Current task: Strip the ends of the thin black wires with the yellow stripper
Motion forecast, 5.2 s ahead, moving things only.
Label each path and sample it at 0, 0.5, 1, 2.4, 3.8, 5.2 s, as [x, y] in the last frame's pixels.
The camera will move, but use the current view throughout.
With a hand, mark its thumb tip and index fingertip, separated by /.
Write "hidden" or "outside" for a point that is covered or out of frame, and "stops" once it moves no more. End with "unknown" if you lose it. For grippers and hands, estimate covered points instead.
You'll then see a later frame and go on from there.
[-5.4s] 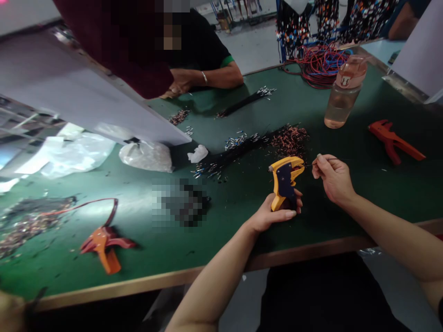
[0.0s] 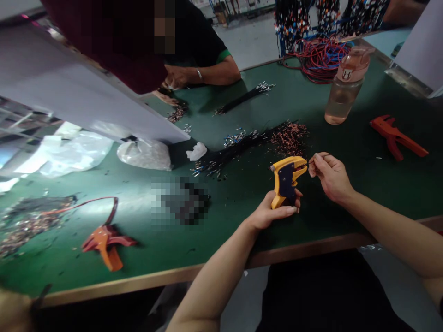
yellow and navy wire stripper: [286, 181] [287, 181] [259, 169] [263, 165] [263, 169] [265, 169]
thin black wire: [318, 158] [321, 158] [321, 161] [314, 184] [312, 194] [323, 199]
left hand: [296, 212]/[300, 197] [298, 205]/[290, 208] [280, 195]/[284, 182] [275, 181]/[278, 168] [279, 185]/[280, 168] [277, 184]/[283, 172]
right hand: [313, 154]/[311, 163] [312, 155]/[311, 165] [306, 159]/[309, 168] [285, 184]/[281, 174] [286, 183]/[278, 183] [287, 182]/[285, 181]

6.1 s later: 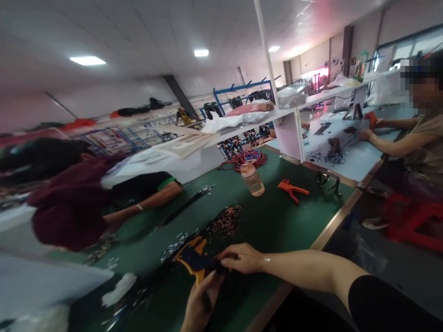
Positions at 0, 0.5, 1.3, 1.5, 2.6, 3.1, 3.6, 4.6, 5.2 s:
yellow and navy wire stripper: [196, 262] [193, 263] [188, 269] [159, 271] [146, 281] [170, 272] [155, 276] [166, 272] [176, 269]
thin black wire: [242, 258] [238, 263] [246, 222] hidden hidden hidden hidden [223, 237] [227, 244]
left hand: [213, 270]/[212, 265] [206, 271]/[211, 263] [202, 273]/[207, 261] [176, 280]/[188, 262] [142, 316]/[180, 277] [168, 304]/[195, 273] [160, 298]/[183, 271] [173, 292]/[194, 267] [184, 287]/[200, 266]
right hand: [220, 264]/[213, 261] [220, 269]/[213, 269] [239, 226]/[236, 229] [238, 254]/[232, 254] [219, 248]/[214, 245] [217, 253]/[212, 251] [203, 277]/[198, 271] [203, 249]/[197, 253] [197, 255]/[189, 260]

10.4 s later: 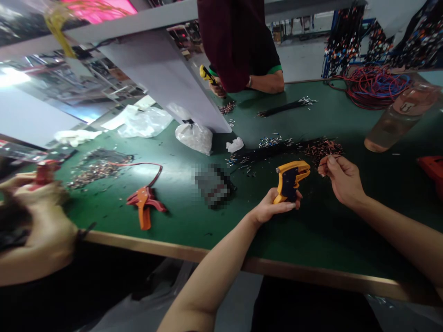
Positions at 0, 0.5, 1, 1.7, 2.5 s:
yellow and navy wire stripper: [289, 182] [289, 183] [265, 166] [283, 175] [282, 176]
thin black wire: [328, 160] [328, 162] [331, 160] [334, 182] [333, 184]
left hand: [296, 208]/[300, 199] [298, 206]/[295, 206] [282, 190]/[285, 180] [295, 205]/[298, 189] [296, 199]/[293, 198]
right hand: [326, 157]/[320, 164] [327, 158]/[319, 165] [324, 158]/[320, 165] [308, 181]/[305, 181] [307, 183]/[303, 183]

